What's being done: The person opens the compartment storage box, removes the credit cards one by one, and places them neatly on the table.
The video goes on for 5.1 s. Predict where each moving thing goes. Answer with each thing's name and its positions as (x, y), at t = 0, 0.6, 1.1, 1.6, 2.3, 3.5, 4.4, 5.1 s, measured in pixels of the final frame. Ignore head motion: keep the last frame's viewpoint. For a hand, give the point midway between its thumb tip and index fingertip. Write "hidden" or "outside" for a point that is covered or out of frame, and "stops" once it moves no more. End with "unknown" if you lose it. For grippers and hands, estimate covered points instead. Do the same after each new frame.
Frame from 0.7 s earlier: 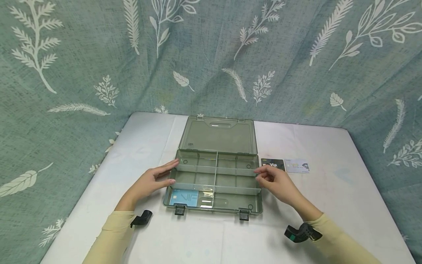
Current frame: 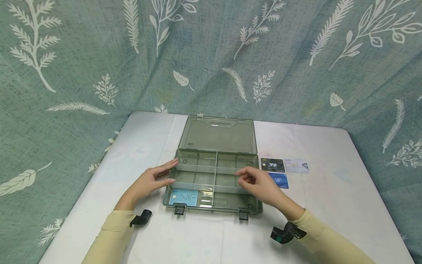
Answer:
right hand: (228, 178) (207, 182) (191, 189) (187, 191) (186, 190) (182, 182) (171, 187) (175, 187)

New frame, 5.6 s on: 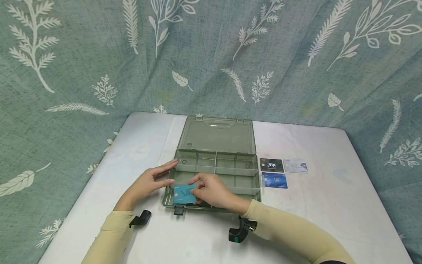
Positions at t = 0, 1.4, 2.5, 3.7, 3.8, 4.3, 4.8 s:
light blue VIP card: (186, 194) (207, 189) (235, 182) (274, 175) (278, 175) (293, 176) (300, 178)
right hand: (182, 187) (205, 182) (233, 175) (273, 169) (277, 169) (292, 169) (299, 171)

